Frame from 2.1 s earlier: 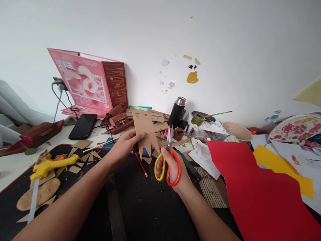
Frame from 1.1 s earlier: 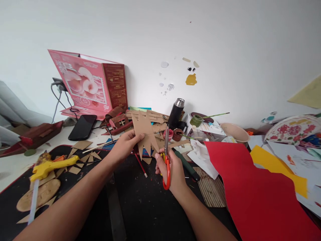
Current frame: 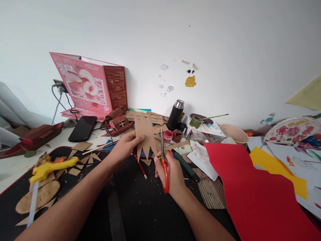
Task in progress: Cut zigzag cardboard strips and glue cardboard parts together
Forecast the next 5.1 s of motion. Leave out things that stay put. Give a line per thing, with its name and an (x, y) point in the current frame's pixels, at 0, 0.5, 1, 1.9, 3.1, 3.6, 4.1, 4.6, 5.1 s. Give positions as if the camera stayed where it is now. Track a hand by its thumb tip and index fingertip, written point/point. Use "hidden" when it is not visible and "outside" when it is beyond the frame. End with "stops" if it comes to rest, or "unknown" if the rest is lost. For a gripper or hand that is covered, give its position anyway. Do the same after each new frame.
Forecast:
zigzag-edged cardboard piece: (145, 136) (142, 132) (144, 134) (143, 136) (144, 137) (144, 137) (144, 136) (145, 138) (143, 159)
left hand: (150, 137)/(148, 137) (147, 133)/(146, 133) (148, 134)/(146, 137) (145, 132)/(145, 133) (146, 133)/(146, 134) (147, 133)/(147, 134) (147, 133)/(146, 134) (138, 127)/(138, 125) (148, 147)/(151, 144)
right hand: (152, 159)/(154, 159) (152, 157)/(155, 157) (154, 154)/(157, 155) (155, 154)/(157, 156) (151, 157)/(156, 158) (149, 159)/(154, 159) (148, 159)/(152, 159) (158, 151)/(162, 153) (152, 156)/(156, 159)

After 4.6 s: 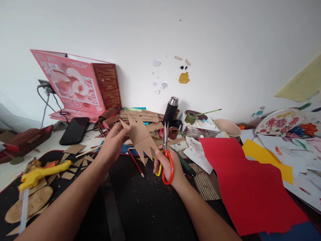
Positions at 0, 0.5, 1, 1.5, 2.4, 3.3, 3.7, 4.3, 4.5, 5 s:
zigzag-edged cardboard piece: (140, 137) (139, 158) (136, 161) (137, 155) (144, 160) (143, 162) (142, 164) stops
left hand: (132, 126)/(132, 124) (144, 145)/(147, 143) (145, 151)/(143, 154) (143, 134)/(139, 141) (149, 140)/(143, 147) (149, 139)/(148, 143) (147, 136)/(147, 142) stops
right hand: (154, 149)/(158, 150) (148, 154)/(152, 157) (151, 151)/(153, 154) (156, 147)/(155, 152) (156, 148)/(159, 149) (154, 149)/(158, 152) (153, 149)/(156, 153) (152, 150)/(155, 154) stops

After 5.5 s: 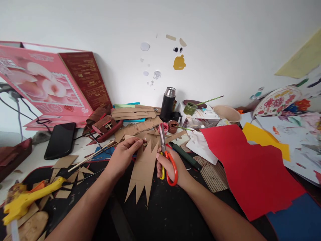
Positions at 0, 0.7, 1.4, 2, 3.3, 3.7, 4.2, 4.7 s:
red and yellow handled scissors: (165, 156) (165, 156) (165, 155) (166, 155) (169, 151) (167, 153) (165, 152) (157, 159)
zigzag-edged cardboard piece: (143, 169) (145, 168) (145, 169) (147, 166) (148, 170) (147, 159) (130, 146) (129, 144)
left hand: (147, 140)/(146, 145) (148, 140)/(147, 142) (153, 146)/(149, 149) (151, 145)/(150, 146) (156, 161)/(151, 162) (152, 150)/(148, 149) (126, 131)/(128, 131) (123, 130)/(127, 129)
right hand: (153, 154)/(158, 154) (153, 153)/(157, 155) (153, 154)/(157, 154) (153, 153)/(159, 152) (159, 148)/(161, 149) (156, 150)/(160, 150) (155, 147)/(156, 150) (142, 162)/(150, 162)

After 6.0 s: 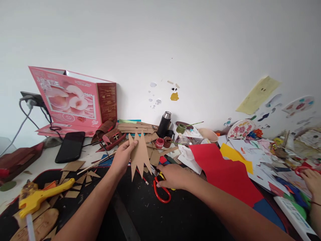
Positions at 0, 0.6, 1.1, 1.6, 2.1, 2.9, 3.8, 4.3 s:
zigzag-edged cardboard piece: (140, 155) (144, 160) (160, 152) (184, 144) (187, 143) (180, 144) (173, 144) (172, 145)
notched cardboard offcut with long arm: (168, 151) (168, 151) (168, 151) (168, 151) (168, 151) hidden (163, 137) (160, 143)
left hand: (140, 141)/(140, 144) (150, 148)/(146, 152) (137, 139)/(135, 144) (137, 137)/(134, 140) (158, 157)/(159, 150) unknown
right hand: (158, 187)/(158, 171) (150, 154)/(152, 160) (166, 143)/(164, 148) (184, 134)/(180, 142) (187, 133)/(188, 143) (183, 134)/(178, 137) (180, 136)/(173, 138) (178, 137)/(172, 138)

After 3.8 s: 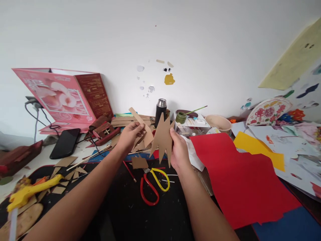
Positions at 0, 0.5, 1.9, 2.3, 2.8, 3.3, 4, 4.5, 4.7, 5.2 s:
zigzag-edged cardboard piece: (163, 137) (162, 138) (157, 142) (156, 142) (152, 145) (153, 146) (141, 152) (134, 159) (133, 160) (129, 164)
notched cardboard offcut with long arm: (144, 129) (143, 137) hidden hidden hidden hidden hidden (160, 153) stops
long slotted cardboard panel: (128, 120) (128, 120) (128, 120) (128, 120) (128, 120) (128, 120) (137, 120) (139, 118) (141, 119) (136, 123)
left hand: (147, 125)/(143, 129) (146, 129)/(140, 136) (150, 163)/(158, 160) (156, 157)/(165, 152) (125, 144)/(130, 144) (135, 126)/(137, 122) (130, 112)/(130, 112) (131, 111)/(132, 111) (133, 117)/(136, 117) (135, 118)/(136, 119)
right hand: (170, 126)/(164, 129) (169, 127)/(164, 129) (161, 130)/(158, 134) (161, 130)/(157, 134) (159, 131)/(155, 135) (160, 132)/(154, 136) (149, 136)/(146, 150) (137, 151)/(146, 165) (135, 153)/(144, 166) (131, 158)/(138, 170)

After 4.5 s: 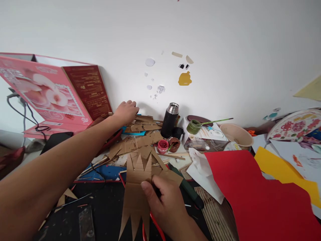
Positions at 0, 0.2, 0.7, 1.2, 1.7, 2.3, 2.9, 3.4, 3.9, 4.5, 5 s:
zigzag-edged cardboard piece: (137, 192) (136, 192) (130, 198) (129, 199) (127, 198) (126, 197) (129, 197) (137, 183) (140, 185) (137, 182) (142, 178)
creased cardboard strip: hidden hidden hidden hidden hidden hidden (143, 94) (128, 108) (133, 167) (132, 123) hidden
long slotted cardboard panel: (143, 124) (146, 126) (140, 130) (140, 130) (139, 131) (140, 130) (136, 135) stops
left hand: (134, 114)/(136, 114) (137, 121)/(139, 121) (139, 122)/(139, 122) unknown
right hand: (142, 181)/(153, 199) (140, 184)/(150, 199) (133, 192)/(142, 204) (129, 196)/(139, 202) (128, 199)/(138, 201) (128, 199)/(137, 201) (132, 191)/(144, 201) (142, 177)/(153, 188) (142, 176)/(150, 187) (142, 178)/(151, 189) (148, 173)/(153, 185)

